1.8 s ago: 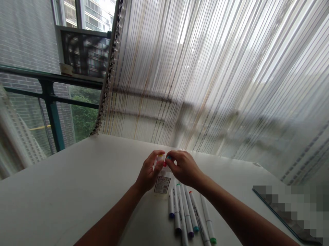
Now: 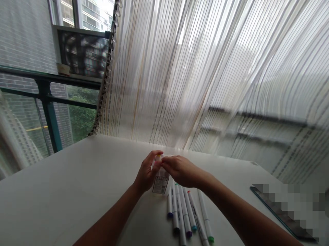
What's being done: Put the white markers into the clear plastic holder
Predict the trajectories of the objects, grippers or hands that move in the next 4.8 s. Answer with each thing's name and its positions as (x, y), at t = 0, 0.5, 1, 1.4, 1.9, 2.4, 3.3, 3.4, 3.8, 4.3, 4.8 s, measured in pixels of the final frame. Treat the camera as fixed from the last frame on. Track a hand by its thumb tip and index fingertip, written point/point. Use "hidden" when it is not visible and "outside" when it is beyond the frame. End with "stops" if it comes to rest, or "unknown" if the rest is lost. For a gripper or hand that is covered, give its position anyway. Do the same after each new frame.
left hand: (160, 159)/(163, 154) (160, 159)/(163, 154) (160, 159)/(164, 154) (160, 159)/(163, 154) (160, 160)/(163, 155) (156, 161)/(157, 152) (158, 161)/(159, 152) stops
right hand: (162, 163)/(164, 170) (163, 162)/(166, 169) (162, 162)/(163, 169) (179, 168)/(175, 162) (193, 175)/(190, 173) (190, 186)/(187, 181) (188, 188)/(184, 180) stops

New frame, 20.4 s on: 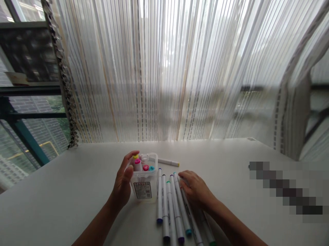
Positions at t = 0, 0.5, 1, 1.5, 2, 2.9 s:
left hand: (130, 164)/(137, 152) (131, 164)/(137, 152) (129, 166)/(137, 153) (116, 161)/(134, 155) (114, 161)/(136, 156) (120, 161)/(137, 153)

